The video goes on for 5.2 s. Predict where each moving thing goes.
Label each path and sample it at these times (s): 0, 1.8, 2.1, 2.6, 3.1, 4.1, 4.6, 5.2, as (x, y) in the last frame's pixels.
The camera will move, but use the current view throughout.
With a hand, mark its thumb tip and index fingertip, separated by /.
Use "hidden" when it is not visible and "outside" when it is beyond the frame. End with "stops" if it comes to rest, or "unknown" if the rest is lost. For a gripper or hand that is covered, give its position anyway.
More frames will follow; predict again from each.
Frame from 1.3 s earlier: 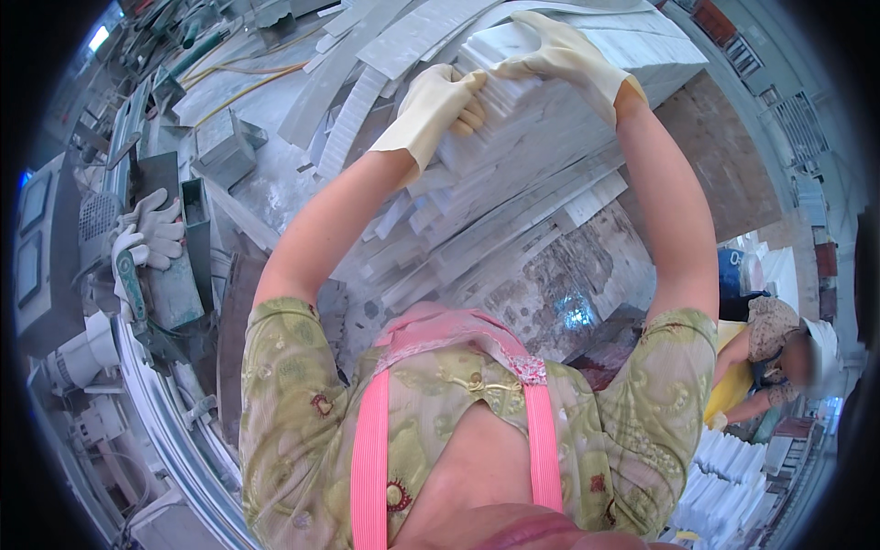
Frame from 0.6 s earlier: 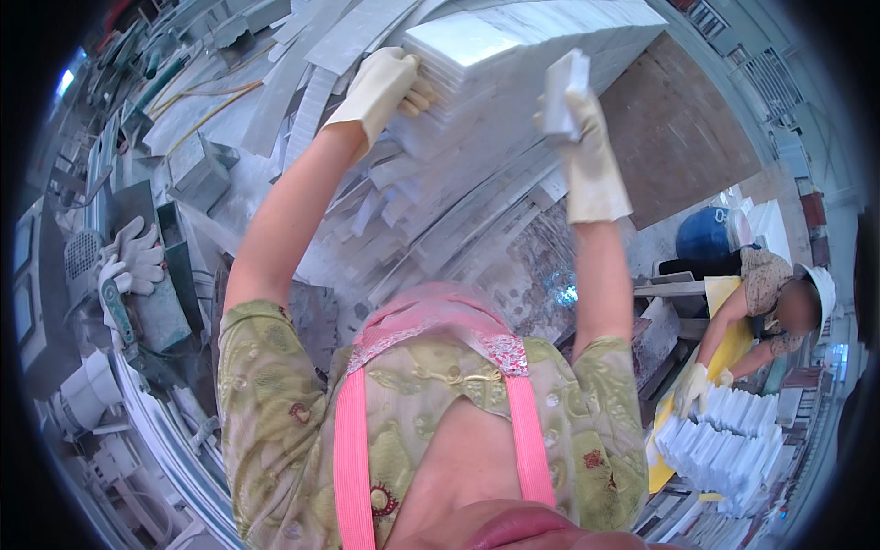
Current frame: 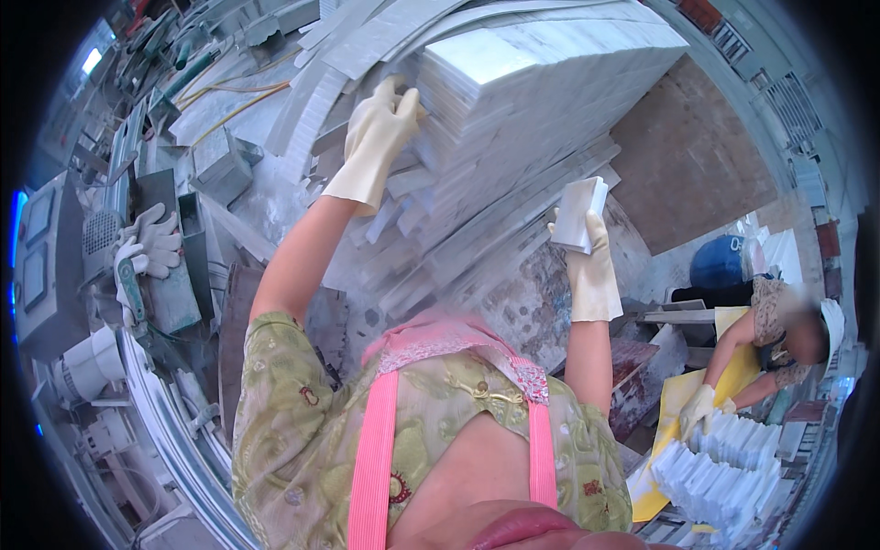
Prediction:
small stack of white marble tiles: (579, 214) (558, 221) (553, 219) (557, 218) (556, 216) (557, 213) (570, 218) (570, 218)
left hand: (408, 91)/(402, 86) (490, 301)/(486, 304) (491, 305)/(486, 310) (491, 295)/(488, 301) (545, 219)/(537, 231) (490, 290)/(490, 297) (660, 155)/(667, 179) (576, 541)/(570, 544)
right hand: (592, 211)/(579, 196) (555, 228)/(561, 226) (554, 227)/(560, 215) (561, 221)/(560, 230) (566, 218)/(566, 225) (562, 226)/(565, 220) (662, 457)/(637, 453) (527, 527)/(524, 518)

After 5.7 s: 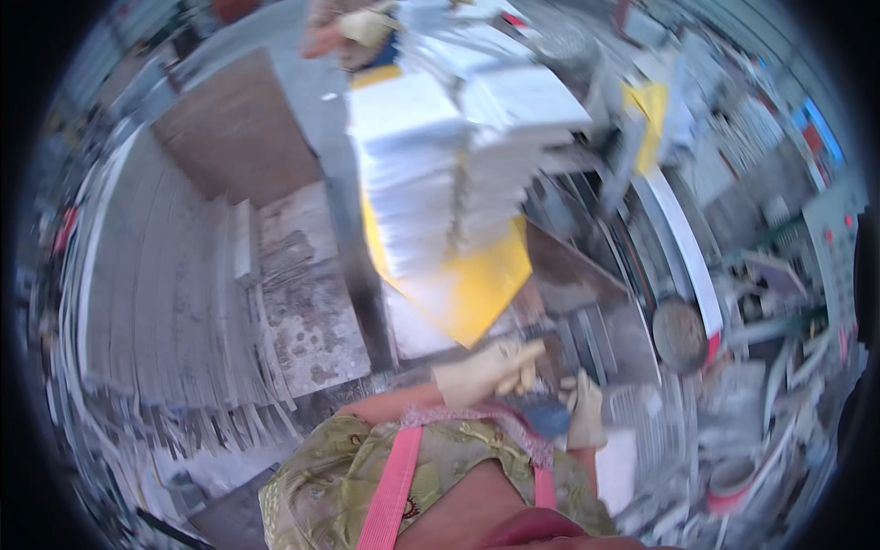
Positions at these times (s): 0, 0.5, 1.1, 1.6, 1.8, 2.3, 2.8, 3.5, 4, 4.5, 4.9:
white square marble tiles: hidden hidden (693, 287) (696, 293) (708, 286) (503, 286) (481, 300) (514, 299) (485, 292) (474, 298) (436, 297)
left hand: (538, 350)/(531, 380) (570, 274)/(575, 287) (645, 255)/(645, 268) (592, 281)/(592, 283) (584, 285)/(581, 284) (520, 284)/(487, 274) (484, 299)/(456, 292) (486, 301)/(490, 282) (498, 301)/(482, 292) (483, 308)/(461, 308) (455, 293)/(431, 300)
right hand: (586, 368)/(565, 381) (688, 332)/(719, 314) (681, 301)/(701, 274) (684, 303)/(702, 273) (696, 293)/(713, 255) (507, 326)/(497, 247) (506, 331)/(474, 261) (534, 276)/(517, 236) (485, 304)/(464, 279) (482, 269)/(475, 271) (695, 285)/(694, 276)

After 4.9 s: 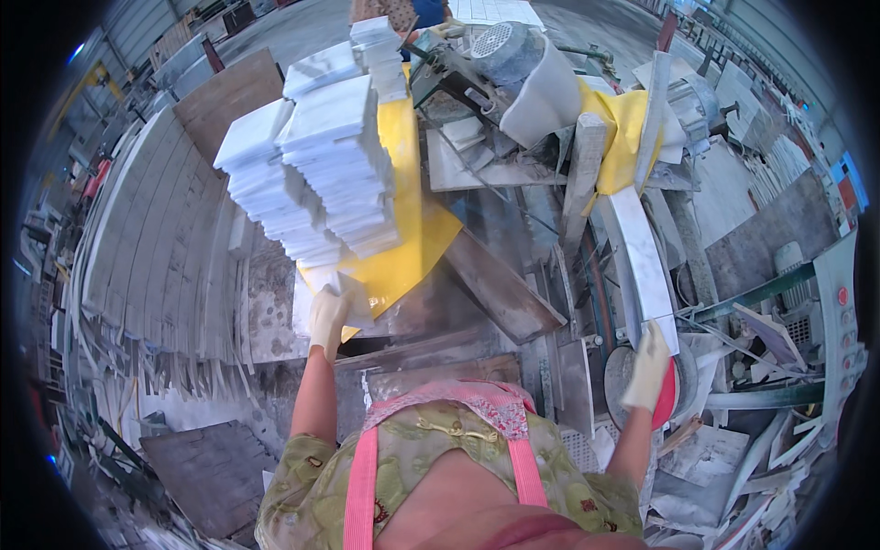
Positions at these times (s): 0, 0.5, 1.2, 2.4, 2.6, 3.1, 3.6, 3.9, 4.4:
white square marble tiles: (663, 335) (664, 341) (664, 364) (666, 364) (668, 355) (662, 328) (663, 310) (503, 274) (367, 287)
left hand: (350, 290)/(336, 294) (345, 291)/(330, 292) (343, 291)/(328, 293) (344, 290)/(330, 293) (345, 290)/(331, 294) (346, 290)/(331, 293) (351, 290)/(338, 297) (347, 283)/(333, 295) (354, 275)/(358, 297)
right hand: (647, 335)/(651, 323) (645, 356)/(665, 329) (641, 363)/(675, 352) (648, 374)/(673, 345) (654, 376)/(671, 348) (644, 351)/(669, 318) (655, 319)/(665, 317) (509, 272)/(495, 281) (359, 303)/(372, 289)

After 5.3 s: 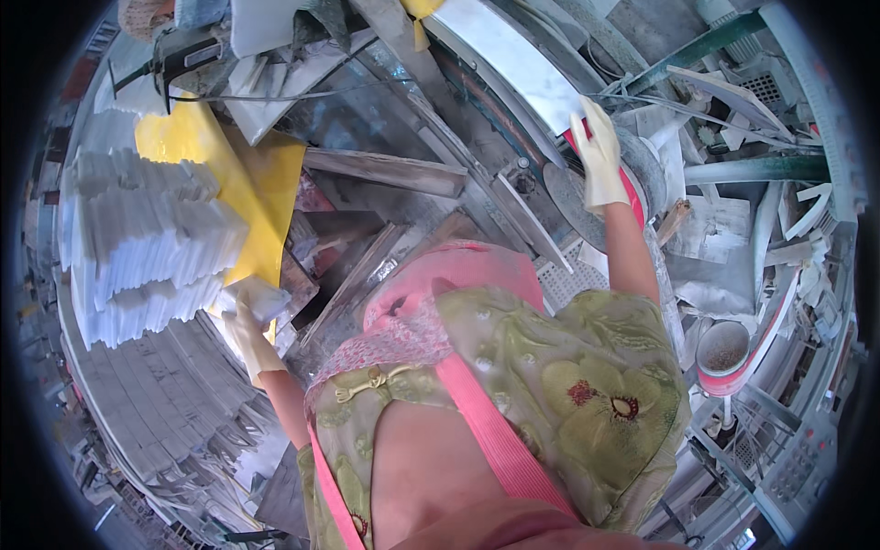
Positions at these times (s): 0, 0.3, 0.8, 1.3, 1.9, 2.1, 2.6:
white square marble tiles: (557, 109) (557, 109) (557, 109) (549, 93) (533, 75) (536, 75) (310, 202)
right hand: (564, 116)/(582, 97) (558, 132)/(574, 85) (591, 130)/(592, 91) (562, 132)/(562, 105) (538, 106)/(530, 65) (537, 99)/(535, 62) (327, 191)/(330, 185)

